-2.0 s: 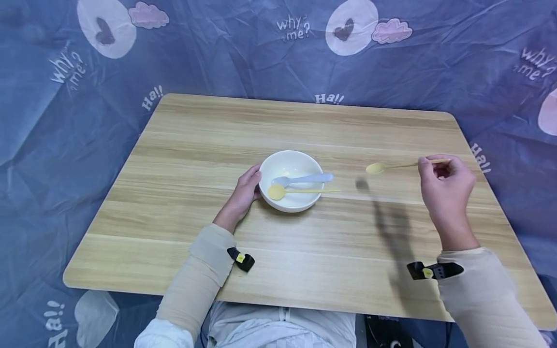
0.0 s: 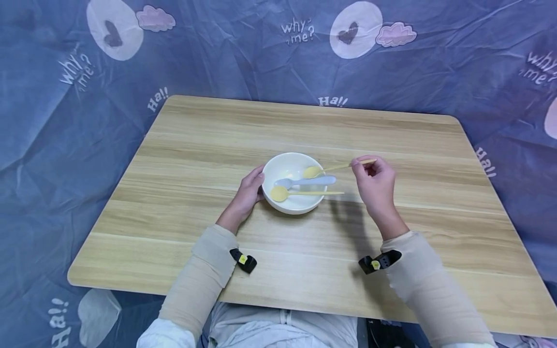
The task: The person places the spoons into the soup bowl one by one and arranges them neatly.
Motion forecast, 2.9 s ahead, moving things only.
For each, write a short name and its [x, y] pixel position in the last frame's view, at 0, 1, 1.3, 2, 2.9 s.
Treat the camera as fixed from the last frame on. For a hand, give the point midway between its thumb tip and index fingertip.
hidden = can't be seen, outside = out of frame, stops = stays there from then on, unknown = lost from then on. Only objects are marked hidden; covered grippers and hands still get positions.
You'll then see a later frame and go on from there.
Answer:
yellow long-handled plastic spoon: [339, 167] [322, 173] [319, 174] stops
right hand: [361, 162] [344, 167] [340, 168] [337, 172] [342, 173]

